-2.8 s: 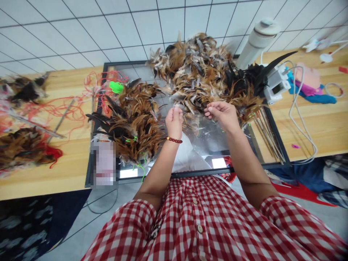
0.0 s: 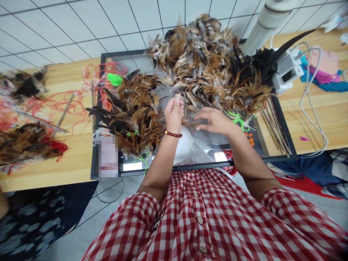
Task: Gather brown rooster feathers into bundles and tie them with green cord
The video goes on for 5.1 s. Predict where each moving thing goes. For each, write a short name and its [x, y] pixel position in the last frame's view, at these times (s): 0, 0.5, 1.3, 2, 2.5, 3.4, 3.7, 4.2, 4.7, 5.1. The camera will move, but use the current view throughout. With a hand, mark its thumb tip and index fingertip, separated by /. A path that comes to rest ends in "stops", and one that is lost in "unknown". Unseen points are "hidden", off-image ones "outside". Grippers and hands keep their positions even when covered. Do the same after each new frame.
small bunch of brown rooster feathers: [181, 107] [193, 117] [199, 118] [200, 121] [174, 106] [177, 106] [192, 111] [200, 113] [198, 112] [195, 111]
left hand: [178, 88]/[181, 105] [196, 97]/[194, 107] [204, 102]/[202, 114] [208, 104]/[204, 116] [163, 90]/[171, 104] [169, 93]/[176, 104] [191, 97]/[193, 107] [202, 104]/[200, 113] [199, 102]/[199, 111] [196, 101]/[197, 110]
right hand: [197, 126]/[194, 121] [199, 116]/[196, 116] [202, 107]/[201, 109] [204, 106]/[203, 109] [195, 111]/[194, 111] [204, 105]/[201, 106] [210, 111]/[201, 112] [200, 107]/[203, 107] [206, 104]/[206, 108] [203, 117]/[205, 120]

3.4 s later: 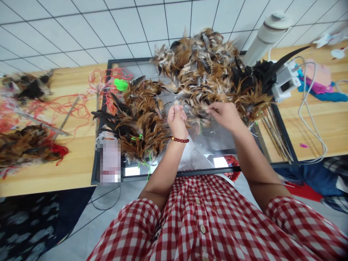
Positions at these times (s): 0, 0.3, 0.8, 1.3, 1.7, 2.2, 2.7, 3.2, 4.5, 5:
small bunch of brown rooster feathers: [182, 112] [197, 117] [204, 119] [203, 118] [199, 117] [202, 123] [200, 123] [201, 120] [195, 119] [200, 121]
left hand: [174, 99]/[181, 110] [197, 104]/[197, 114] [206, 111]/[204, 119] [203, 109]/[203, 117] [201, 107]/[201, 116] [208, 107]/[205, 120] [205, 105]/[200, 118] [205, 106]/[201, 117] [193, 104]/[195, 113] [202, 106]/[201, 117]
right hand: [207, 111]/[204, 113] [213, 117]/[204, 118] [206, 113]/[207, 114] [211, 111]/[210, 114] [208, 123]/[210, 127] [206, 110]/[204, 112] [206, 118]/[195, 105] [202, 105]/[201, 110] [195, 123]/[198, 126] [202, 111]/[202, 115]

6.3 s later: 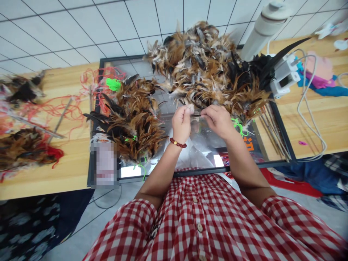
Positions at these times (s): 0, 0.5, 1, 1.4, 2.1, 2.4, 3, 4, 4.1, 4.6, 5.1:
small bunch of brown rooster feathers: [190, 115] [190, 115] [197, 118] [199, 120] [183, 115] [191, 119] [194, 121] [201, 128] [202, 127] [186, 118] [200, 121]
left hand: [191, 104]/[190, 113] [191, 103]/[191, 115] [199, 108]/[197, 118] [204, 108]/[201, 121] [183, 98]/[184, 112] [191, 102]/[192, 113] [195, 106]/[195, 115] [210, 117]/[207, 124] [210, 117]/[206, 124] [187, 101]/[188, 112] [202, 111]/[200, 114]
right hand: [201, 115]/[199, 116] [201, 111]/[200, 106] [203, 114]/[204, 116] [204, 110]/[202, 109] [201, 122]/[201, 120] [197, 115]/[200, 119] [193, 119]/[192, 118] [203, 115]/[202, 118] [202, 115]/[201, 118] [209, 118]/[207, 119] [198, 114]/[208, 109]

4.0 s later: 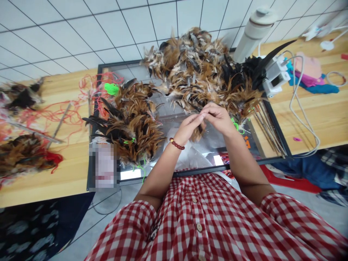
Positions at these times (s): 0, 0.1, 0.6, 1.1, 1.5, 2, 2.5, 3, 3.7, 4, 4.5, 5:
small bunch of brown rooster feathers: [199, 128] [200, 127] [184, 118] [197, 121] [193, 124] [197, 128] [178, 114] [175, 116] [196, 122] [196, 125] [200, 131] [195, 126]
left hand: [207, 116]/[205, 123] [207, 116]/[204, 124] [184, 102]/[185, 113] [199, 112]/[197, 114] [194, 108]/[193, 113] [207, 115]/[202, 124] [177, 101]/[180, 111] [168, 97]/[174, 109] [201, 113]/[198, 122] [202, 110]/[200, 122] [209, 114]/[205, 125] [199, 109]/[198, 116]
right hand: [200, 115]/[199, 118] [199, 115]/[198, 118] [207, 118]/[205, 119] [195, 114]/[204, 109] [192, 123]/[199, 114] [200, 115]/[198, 116] [197, 113]/[201, 114] [200, 126]/[201, 128] [197, 117]/[197, 111] [200, 114]/[199, 105] [202, 116]/[204, 119] [211, 104]/[210, 108]

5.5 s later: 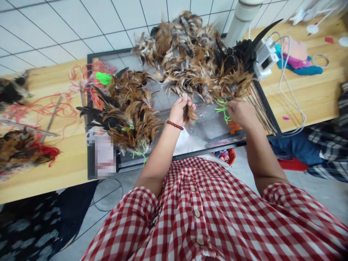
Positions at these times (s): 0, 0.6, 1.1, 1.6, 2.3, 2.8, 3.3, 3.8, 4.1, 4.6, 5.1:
small bunch of brown rooster feathers: [188, 110] [189, 111] [204, 113] [195, 114] [198, 114] [191, 113] [191, 113] [233, 108] [229, 107] [230, 109] [225, 101]
length of green cord: hidden hidden hidden hidden hidden [223, 105] [239, 103] [247, 95] [284, 79] [252, 91] [250, 84]
left hand: [189, 93]/[187, 99] [190, 94]/[189, 102] [210, 96]/[207, 104] [196, 98]/[195, 106] [201, 100]/[200, 106] [187, 96]/[189, 103] [187, 98]/[188, 104] [243, 100]/[237, 109] [235, 102]/[231, 109] [242, 100]/[238, 108] [234, 91]/[227, 94]
right hand: [228, 108]/[224, 107] [237, 101]/[235, 100] [236, 95]/[237, 88] [232, 122]/[229, 125] [198, 105]/[206, 105] [226, 105]/[224, 105] [247, 97]/[246, 97] [255, 90]/[255, 88] [294, 70]/[292, 71] [267, 82]/[269, 82] [264, 81]/[266, 78]

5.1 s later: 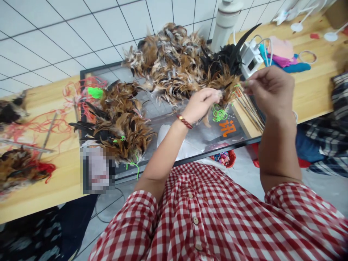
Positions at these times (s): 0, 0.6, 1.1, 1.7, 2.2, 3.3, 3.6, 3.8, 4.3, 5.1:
small bunch of brown rooster feathers: [212, 106] [169, 111] [161, 115] [158, 111] [156, 111] [170, 122] [174, 124] [165, 116] [165, 117] [156, 110]
length of green cord: [235, 88] [174, 103] [164, 104] [165, 110] [160, 108] [175, 119] [180, 124] [170, 113] [170, 112] [160, 104]
left hand: [220, 96]/[214, 99] [173, 94]/[173, 104] [161, 101]/[162, 110] [159, 100]/[161, 108] [155, 101]/[158, 108] [177, 111]/[176, 118] [183, 113]/[180, 121] [168, 101]/[169, 110] [168, 101]/[169, 108] [158, 101]/[158, 107]
right hand: [248, 84]/[249, 82] [176, 94]/[173, 98] [164, 99]/[165, 99] [163, 105]/[150, 99] [159, 110]/[162, 109] [161, 110]/[165, 106] [161, 116]/[165, 113] [160, 104]/[165, 104] [158, 102]/[164, 102] [165, 107]/[165, 109]

